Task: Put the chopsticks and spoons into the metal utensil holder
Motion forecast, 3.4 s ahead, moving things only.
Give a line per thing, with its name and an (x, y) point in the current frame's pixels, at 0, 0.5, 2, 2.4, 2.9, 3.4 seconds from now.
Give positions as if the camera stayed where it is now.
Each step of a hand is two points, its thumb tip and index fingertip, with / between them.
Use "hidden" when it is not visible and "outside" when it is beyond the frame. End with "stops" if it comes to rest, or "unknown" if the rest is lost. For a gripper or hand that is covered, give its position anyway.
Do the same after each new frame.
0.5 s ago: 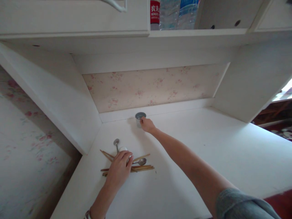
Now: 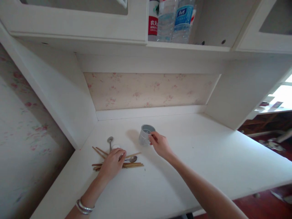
metal utensil holder: (146, 135) (153, 143) stops
wooden chopstick: (104, 158) (104, 158) (110, 160) (116, 150) (145, 118) (152, 127)
left hand: (126, 153)/(127, 155) (118, 147)/(118, 147) (109, 149)/(109, 147) (114, 142)/(105, 134) (145, 114)/(144, 111) (153, 125)/(153, 127)
right hand: (150, 136)/(149, 136) (157, 149)/(155, 146) (152, 166)/(149, 167) (153, 165)/(149, 166) stops

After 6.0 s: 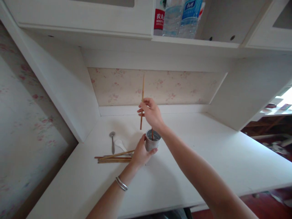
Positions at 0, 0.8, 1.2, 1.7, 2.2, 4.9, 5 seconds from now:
wooden chopstick: (152, 131) (152, 124) stops
wooden chopstick: (142, 102) (155, 120) (154, 123) (153, 124) (153, 124) (156, 124) (157, 124)
wooden chopstick: (120, 154) (120, 154) (120, 154) (120, 154) (120, 154) (149, 125) (149, 124)
left hand: (157, 149)/(150, 134) (154, 148)/(149, 136) (154, 148)/(148, 136) (154, 148)/(149, 137) (154, 149)/(148, 135) (154, 131)/(150, 127) (157, 136)/(150, 128)
right hand: (140, 104)/(140, 102) (155, 121)/(153, 123) (154, 123)/(152, 126) (153, 125)/(151, 128) unknown

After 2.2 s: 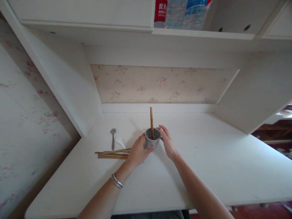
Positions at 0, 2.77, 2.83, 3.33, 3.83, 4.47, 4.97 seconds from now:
metal utensil holder: (152, 139) (154, 137) (153, 137) (154, 138) (157, 140) (160, 143) (160, 143)
wooden chopstick: (151, 122) (153, 122) (153, 122) (153, 124) (155, 126) (159, 128) (160, 128)
wooden chopstick: (152, 122) (154, 123) (154, 122) (154, 124) (157, 126) (160, 128) (161, 128)
wooden chopstick: (116, 151) (154, 123) (154, 123) (151, 124) (154, 126) (157, 128) (158, 128)
left hand: (153, 147)/(148, 133) (153, 130)/(150, 125) (156, 135)/(150, 127) (161, 145)/(153, 133) (163, 149)/(156, 136) (167, 152)/(158, 138) (168, 153)/(158, 138)

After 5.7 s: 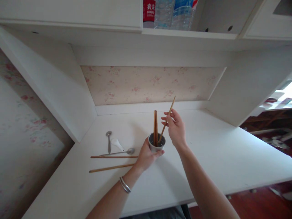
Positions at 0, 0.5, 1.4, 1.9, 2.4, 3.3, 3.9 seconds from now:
wooden chopstick: (167, 120) (156, 127) (156, 130) (159, 130) (158, 130) (159, 130) hidden
wooden chopstick: (114, 167) (114, 167) (114, 167) (114, 167) (120, 166) (134, 117) (153, 129)
left hand: (164, 151)/(157, 138) (164, 151)/(156, 137) (162, 154)/(157, 138) (163, 155)/(160, 138) (127, 159)/(127, 158) (136, 116)/(134, 111) (155, 131)/(154, 129)
right hand: (168, 115)/(169, 109) (158, 127)/(156, 127) (159, 128)/(156, 129) (159, 141)/(159, 129) (158, 146)/(159, 130) stops

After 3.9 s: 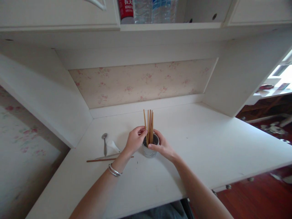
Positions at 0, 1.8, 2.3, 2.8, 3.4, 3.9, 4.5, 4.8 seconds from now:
wooden chopstick: (110, 159) (103, 166) (95, 178) (161, 116) (156, 128) stops
left hand: (147, 130)/(147, 127) (157, 155)/(147, 138) unknown
right hand: (149, 146)/(150, 129) (116, 162)/(117, 164) (109, 153)/(106, 154) (166, 106)/(174, 98) (155, 125)/(153, 119) (155, 143)/(155, 130) (154, 150)/(154, 135) (155, 149)/(154, 136)

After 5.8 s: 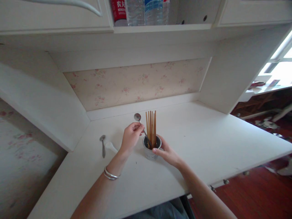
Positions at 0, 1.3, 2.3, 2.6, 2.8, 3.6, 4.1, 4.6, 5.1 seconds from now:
long thin metal spoon: (143, 130) (147, 136) (146, 136) (142, 134) (143, 136) (143, 136) (142, 137) (141, 137) (140, 136)
short metal spoon: (103, 145) (103, 145) (76, 145) (135, 132) (159, 130) (155, 136) stops
white ceramic spoon: (111, 147) (111, 147) (111, 147) (111, 147) (111, 147) (111, 147) (113, 149) (113, 142) (140, 130)
left hand: (145, 125)/(143, 126) (157, 156)/(150, 139) (156, 155)/(150, 139) (154, 155)/(148, 139) (155, 156)/(149, 140) (154, 160)/(153, 142) (115, 146)/(113, 142) (113, 143)/(114, 139) (141, 128)/(142, 127)
right hand: (153, 149)/(152, 135) (105, 158)/(108, 155) (76, 150)/(74, 136) (134, 131)/(134, 129) (160, 128)/(160, 128) (144, 151)/(149, 137) (145, 151)/(149, 137) (144, 153)/(148, 138) (144, 154)/(148, 138)

